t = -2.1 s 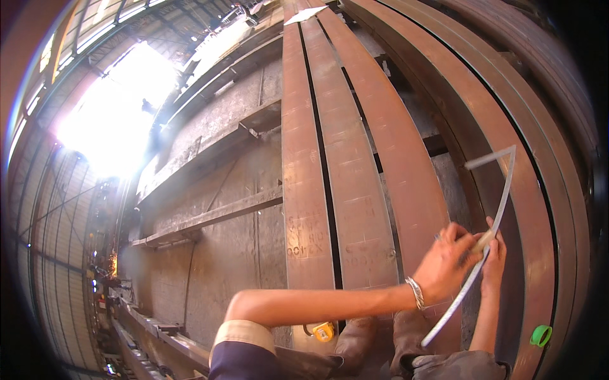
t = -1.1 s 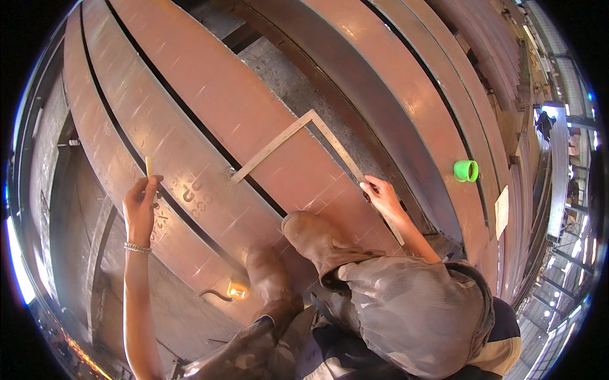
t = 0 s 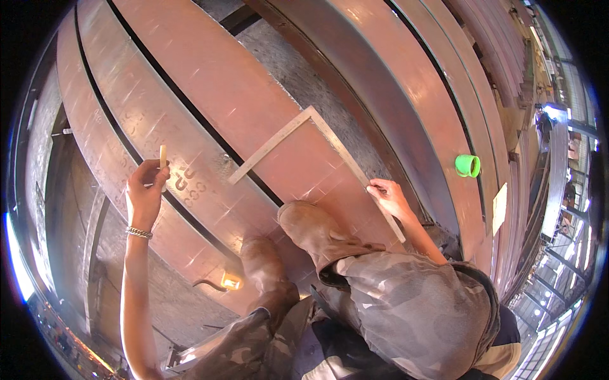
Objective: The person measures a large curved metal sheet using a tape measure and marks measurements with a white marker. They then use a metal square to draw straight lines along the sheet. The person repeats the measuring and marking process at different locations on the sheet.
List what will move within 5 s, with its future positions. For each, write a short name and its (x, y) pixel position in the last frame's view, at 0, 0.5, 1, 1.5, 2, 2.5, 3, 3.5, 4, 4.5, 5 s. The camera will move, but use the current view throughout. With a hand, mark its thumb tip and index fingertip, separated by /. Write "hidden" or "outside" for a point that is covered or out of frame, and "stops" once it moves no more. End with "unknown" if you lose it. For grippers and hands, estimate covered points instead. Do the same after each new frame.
L-shaped metal square: (339, 146) (342, 148) (342, 146) (345, 152) (347, 156) (350, 157) stops
white chalk marker: (163, 161) (167, 163) (168, 164) (169, 164) (171, 163) (205, 139) (243, 129) (275, 128) (294, 146) (295, 145) (260, 140)
left hand: (166, 168)/(164, 165) (176, 168)/(167, 164) (177, 170)/(168, 167) (177, 169)/(169, 166) (177, 167)/(171, 164) (208, 142)/(198, 141) (235, 139)/(234, 134) (269, 135)/(268, 129) (292, 149)/(290, 146) (291, 150)/(288, 149) (249, 176)/(250, 174)
right hand: (368, 188)/(369, 182) (370, 191)/(371, 185) (371, 188)/(370, 183) (372, 192)/(372, 188) (374, 196)/(375, 192) (377, 199)/(378, 193) stops

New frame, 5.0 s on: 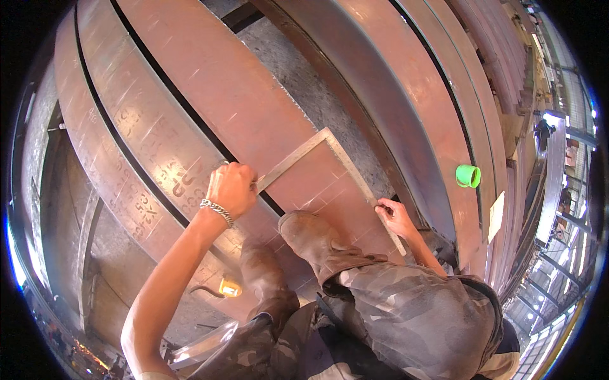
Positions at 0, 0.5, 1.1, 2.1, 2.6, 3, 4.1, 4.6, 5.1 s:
L-shaped metal square: (350, 168) (340, 152) (334, 127) (321, 124) stops
white chalk marker: (262, 147) (223, 141) (198, 119) (210, 118) (217, 107) (223, 112) (233, 104) (257, 96) (243, 109)
left hand: (250, 183)/(250, 181) (220, 146)/(217, 141) (195, 125)/(193, 121) (208, 124)/(205, 121) (213, 112)/(211, 110) (218, 117)/(217, 114) (232, 109)/(230, 105) (252, 104)/(252, 101) (232, 117)/(231, 117)
right hand: (376, 209)/(377, 204) (369, 196)/(370, 192) (362, 170)/(361, 175) (352, 170)/(353, 170) stops

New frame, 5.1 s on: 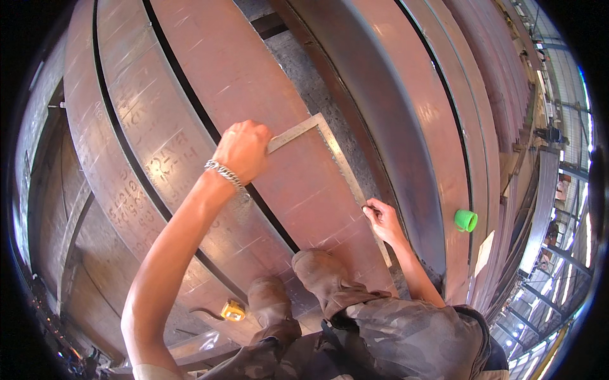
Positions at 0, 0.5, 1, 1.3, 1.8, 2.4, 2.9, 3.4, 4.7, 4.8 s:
L-shaped metal square: (340, 158) (340, 157) (324, 126) (320, 119) (315, 107) (315, 107) (314, 106) (314, 107) (372, 69) (350, 76)
white chalk marker: (270, 139) (206, 146) (197, 105) (204, 90) (207, 85) (213, 83) (231, 76) (252, 69) (105, 102) (107, 117)
left hand: (258, 146)/(256, 145) (200, 148)/(198, 143) (193, 109)/(190, 105) (201, 94)/(200, 90) (204, 87)/(204, 84) (210, 84)/(208, 81) (229, 77)/(227, 71) (247, 72)/(247, 70) (103, 115)/(105, 104) (106, 132)/(112, 126)
right hand: (364, 207)/(365, 208) (363, 203)/(364, 205) (350, 177)/(352, 179) (347, 171)/(349, 173) (342, 160)/(344, 162) (342, 161)/(344, 162) (342, 161)/(345, 163) (342, 160)/(345, 162) (378, 135)/(362, 138) (362, 144)/(344, 144)

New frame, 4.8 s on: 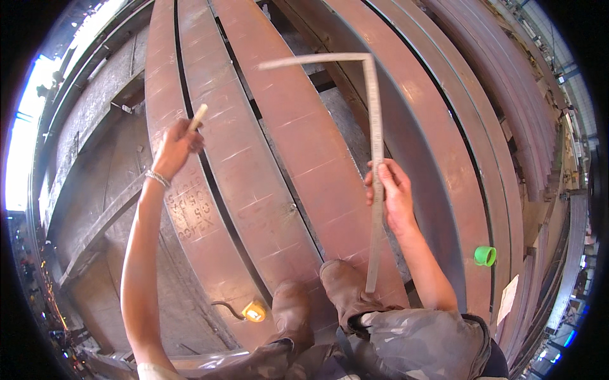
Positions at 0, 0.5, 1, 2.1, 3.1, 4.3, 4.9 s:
L-shaped metal square: (376, 120) (259, 185) (247, 195) (233, 191) stops
white chalk marker: (197, 119) (278, 257) (259, 251) (288, 249) (318, 243) (382, 201) (381, 197)
yellow tape measure: (254, 312) (254, 312) (254, 312) (254, 310) (303, 256) (303, 237) (303, 235)
left hand: (194, 128)/(198, 127) (274, 264)/(285, 263) (256, 259)/(260, 264) (260, 312)/(245, 296) (316, 260)/(301, 234) (307, 245)/(311, 231) (306, 242)/(311, 230)
right hand: (382, 165)/(370, 167) (268, 224)/(259, 216) (266, 249)/(255, 247) (284, 247)/(291, 257) (304, 248)/(305, 245) (370, 201)/(378, 203) (375, 199)/(377, 198)

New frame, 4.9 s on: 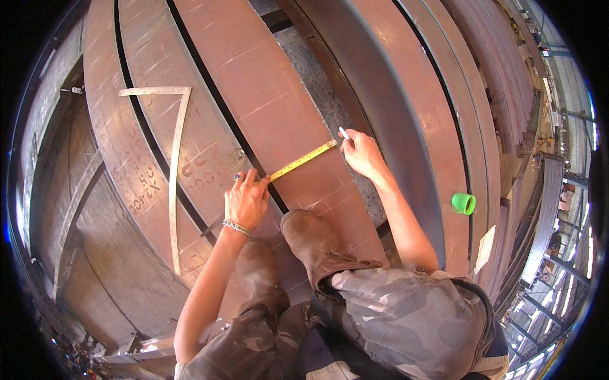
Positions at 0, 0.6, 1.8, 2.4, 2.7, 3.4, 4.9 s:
white chalk marker: (345, 136) (320, 137) (305, 141) (304, 126) (308, 123) (336, 88) (275, 86)
yellow tape measure: (257, 185) (257, 186) (256, 186) (256, 186) (257, 185) (228, 143) (222, 129)
left hand: (263, 193)/(267, 178) (265, 191)/(269, 178) (265, 192)/(268, 178) (264, 191)/(269, 178) (264, 191)/(268, 178) (236, 148)/(241, 138) (232, 135)/(236, 128)
right hand: (338, 138)/(340, 137) (316, 130)/(309, 130) (302, 149)/(305, 149) (297, 132)/(300, 129) (299, 128)/(301, 128) (328, 86)/(322, 88) (268, 89)/(275, 95)

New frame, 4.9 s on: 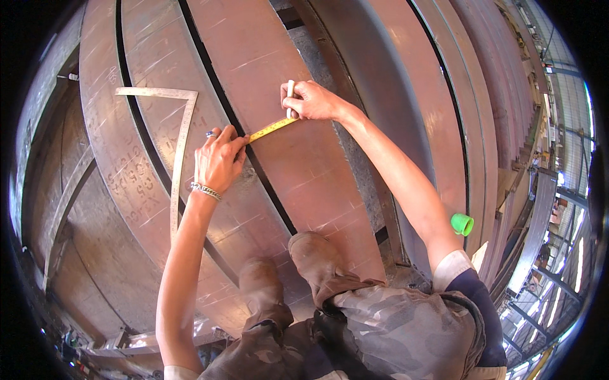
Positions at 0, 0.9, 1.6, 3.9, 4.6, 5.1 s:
white chalk marker: (290, 98) (285, 99) (300, 90) (316, 62) (261, 46) (258, 47)
yellow tape measure: (233, 146) (233, 146) (233, 145) (207, 93) stops
left hand: (240, 148)/(244, 141) (240, 147)/(244, 141) (240, 147)/(244, 141) (211, 92)/(218, 85) stops
right hand: (282, 101)/(289, 107) (279, 106)/(285, 106) (289, 91)/(293, 97) (305, 61)/(305, 68) (254, 49)/(262, 53) (252, 50)/(260, 53)

